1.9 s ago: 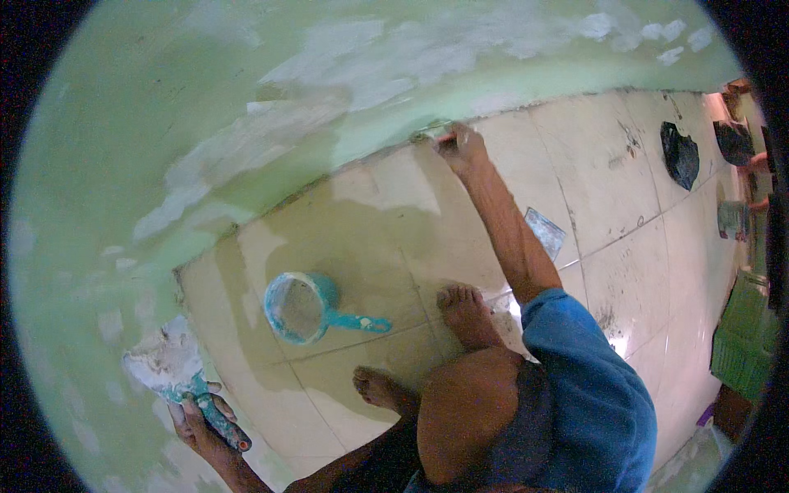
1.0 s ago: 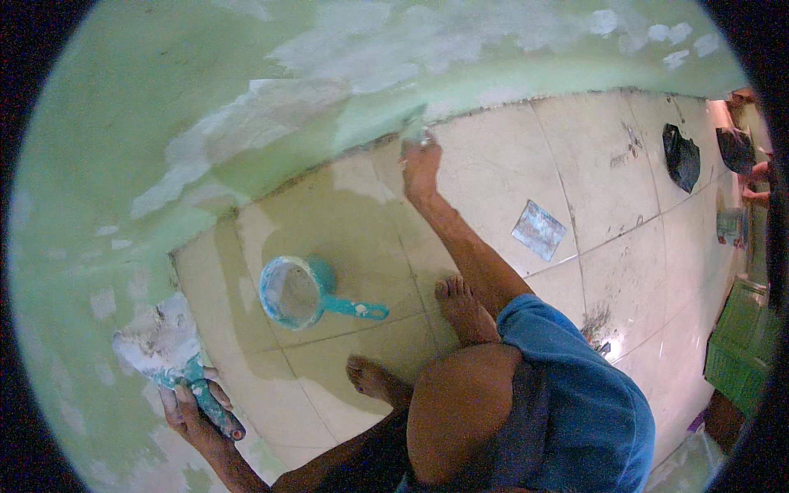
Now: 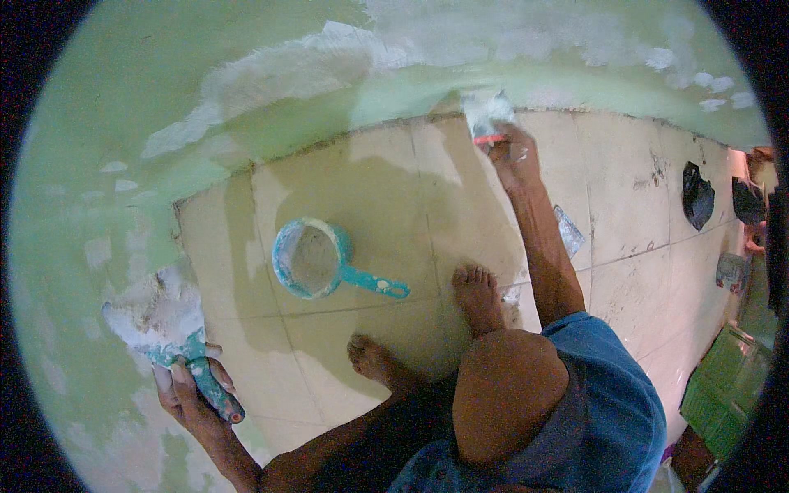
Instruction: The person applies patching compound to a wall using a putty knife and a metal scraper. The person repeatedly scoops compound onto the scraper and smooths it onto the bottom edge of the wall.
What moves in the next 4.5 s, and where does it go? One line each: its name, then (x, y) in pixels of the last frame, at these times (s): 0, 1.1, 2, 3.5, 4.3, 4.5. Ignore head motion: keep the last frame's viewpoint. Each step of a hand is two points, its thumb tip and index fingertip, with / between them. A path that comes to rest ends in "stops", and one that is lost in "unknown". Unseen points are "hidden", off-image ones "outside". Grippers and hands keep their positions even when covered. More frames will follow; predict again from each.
flat metal scraper with orange grip: (488, 117) (519, 83) (495, 109) (440, 125) (449, 85) (440, 110)
left hand: (178, 362)/(185, 351) (173, 361)/(179, 344) (176, 357)/(181, 338) stops
right hand: (484, 127)/(480, 125) (528, 93)/(519, 85) (494, 128)/(489, 118) (429, 142)/(446, 118) (430, 99)/(458, 74) (423, 125)/(441, 94)

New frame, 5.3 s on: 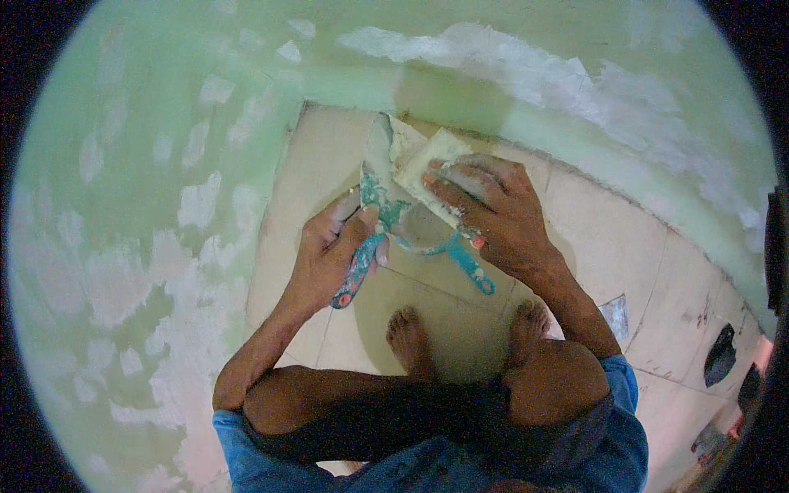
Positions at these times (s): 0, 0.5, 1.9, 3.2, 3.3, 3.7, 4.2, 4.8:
putty knife with teal handle: (378, 205) (337, 177) (263, 236) (158, 192) (165, 183) (190, 187) (208, 174) (220, 155)
flat metal scraper with orange grip: (439, 173) (570, 220) (567, 210) (461, 144) (483, 161) (478, 141) (479, 137) (487, 140)
left hand: (373, 210)/(385, 207) (341, 190)/(349, 191) (277, 236)/(274, 236) (142, 218)/(172, 197) (152, 207)/(186, 186) (182, 207)/(205, 199) (197, 195)/(222, 190) (211, 173)/(236, 170)
right hand: (458, 215)/(434, 179) (584, 227)/(569, 221) (568, 218)/(570, 215) (453, 145)/(457, 144) (480, 156)/(482, 156) (471, 146)/(476, 141) (464, 127)/(480, 128) (480, 148)/(483, 148)

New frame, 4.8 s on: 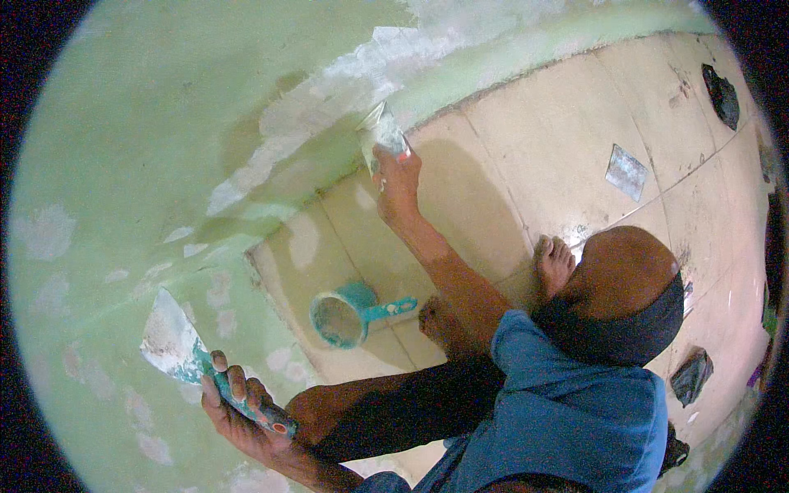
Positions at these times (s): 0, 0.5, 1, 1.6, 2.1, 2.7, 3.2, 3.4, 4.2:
putty knife with teal handle: (196, 361) (196, 368) (199, 358) (205, 352) (212, 344) (211, 306) (215, 313) (212, 308) (193, 362)
flat metal scraper with orange grip: (383, 136) (383, 139) (403, 121) (364, 150) (381, 140) (287, 173) (244, 279) (311, 189) (425, 115)
left hand: (203, 379)/(217, 361) (203, 389)/(216, 370) (206, 379)/(220, 361) (213, 370)/(230, 352) (221, 362)/(237, 343) (224, 317)/(240, 305) (234, 322)/(240, 309) (233, 324)/(238, 317) (214, 366)/(222, 352)
right hand: (384, 148)/(388, 144) (370, 157)/(390, 131) (394, 128)/(402, 120) (355, 164)/(365, 141) (377, 153)/(382, 142) (295, 193)/(276, 161) (269, 282)/(217, 286) (334, 186)/(302, 181) (414, 112)/(421, 106)

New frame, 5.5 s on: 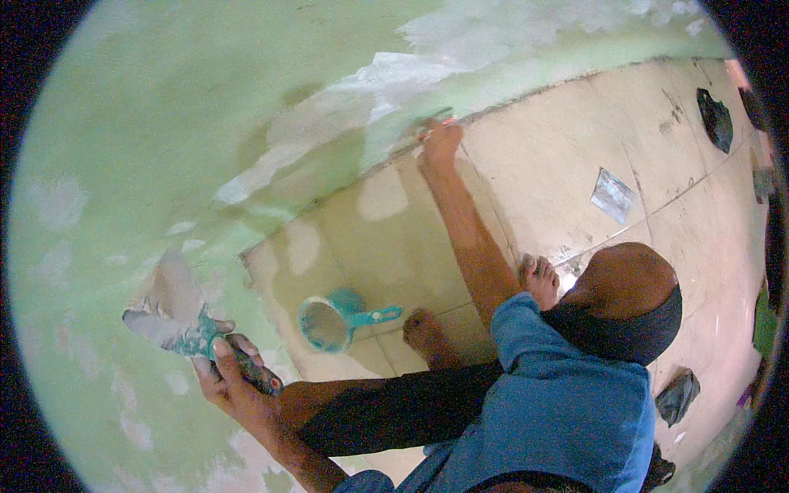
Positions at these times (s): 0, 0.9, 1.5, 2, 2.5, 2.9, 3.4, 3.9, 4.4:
putty knife with teal handle: (195, 335) (196, 338) (194, 335) (194, 333) (193, 334) (190, 335) (190, 336) (197, 349) (201, 360)
flat metal scraper with orange grip: (435, 124) (407, 119) (402, 121) (461, 111) (472, 126) (391, 129) (386, 148) (390, 164) (449, 146)
left hand: (216, 340)/(223, 331) (219, 344)/(225, 335) (213, 340)/(222, 332) (213, 339)/(222, 330) (214, 339)/(221, 330) (212, 341)/(221, 331) (208, 343)/(216, 332) (212, 352)/(219, 336) (216, 365)/(224, 350)
right hand: (423, 120)/(430, 121) (391, 126)/(411, 115) (392, 132)/(408, 120) (455, 106)/(462, 104) (467, 123)/(467, 125) (381, 139)/(405, 114) (384, 158)/(393, 145) (381, 166)/(388, 155) (452, 146)/(451, 147)

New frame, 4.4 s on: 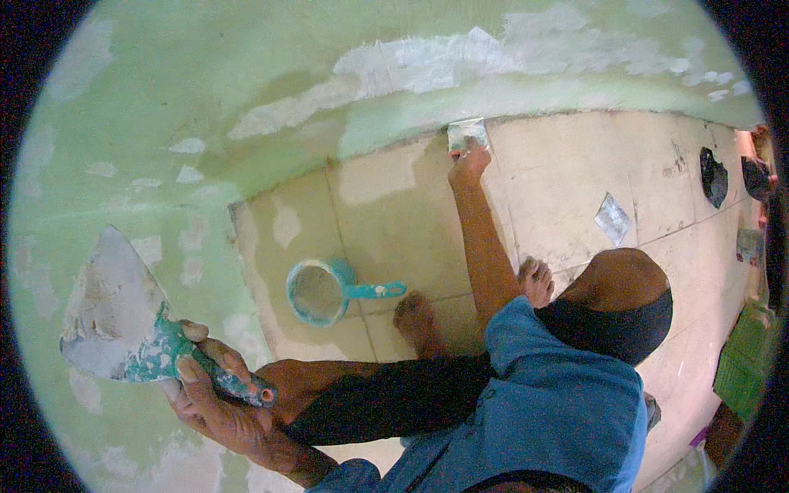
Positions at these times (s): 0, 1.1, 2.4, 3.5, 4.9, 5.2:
putty knife with teal handle: (154, 345) (88, 250) (57, 300) (77, 297) (251, 215) (490, 148)
flat metal scraper with orange grip: (467, 136) (581, 162) (577, 105) (530, 96) (540, 95) (636, 136)
left hand: (177, 354)/(187, 331) (110, 270)/(137, 231) (90, 317)/(115, 282) (117, 316)/(126, 285) (318, 249)/(283, 229) (507, 178)/(490, 183)
right hand: (471, 136)/(469, 136) (594, 167)/(583, 167) (571, 102)/(567, 101) (518, 101)/(534, 94) (552, 111)/(545, 103) (634, 164)/(637, 120)

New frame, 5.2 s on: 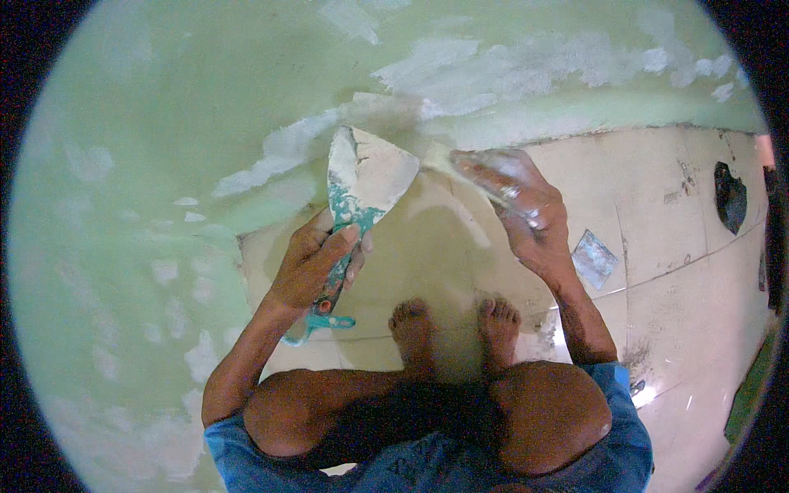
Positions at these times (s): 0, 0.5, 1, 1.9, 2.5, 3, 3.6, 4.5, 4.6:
putty knife with teal handle: (353, 212) (375, 230) (326, 185) (366, 135) (310, 163) (317, 160) (289, 180) (292, 180) (286, 187)
flat metal scraper with orange grip: (478, 179) (423, 215) (609, 185) (602, 145) (596, 142) (585, 145) (586, 141) (500, 137) (562, 144)
left hand: (354, 231)/(363, 233) (371, 244)/(379, 243) (323, 205)/(329, 205) (379, 157)/(367, 169) (324, 186)/(319, 197) (325, 180)/(321, 190) (299, 202)/(299, 212) (302, 201)/(305, 212) (298, 207)/(300, 217)
right hand: (488, 204)/(468, 165) (438, 236)/(407, 216) (608, 196)/(603, 197) (591, 148)/(592, 144) (581, 148)/(583, 139) (574, 147)/(575, 144) (565, 147)/(573, 139) (507, 153)/(510, 130) (552, 151)/(560, 133)

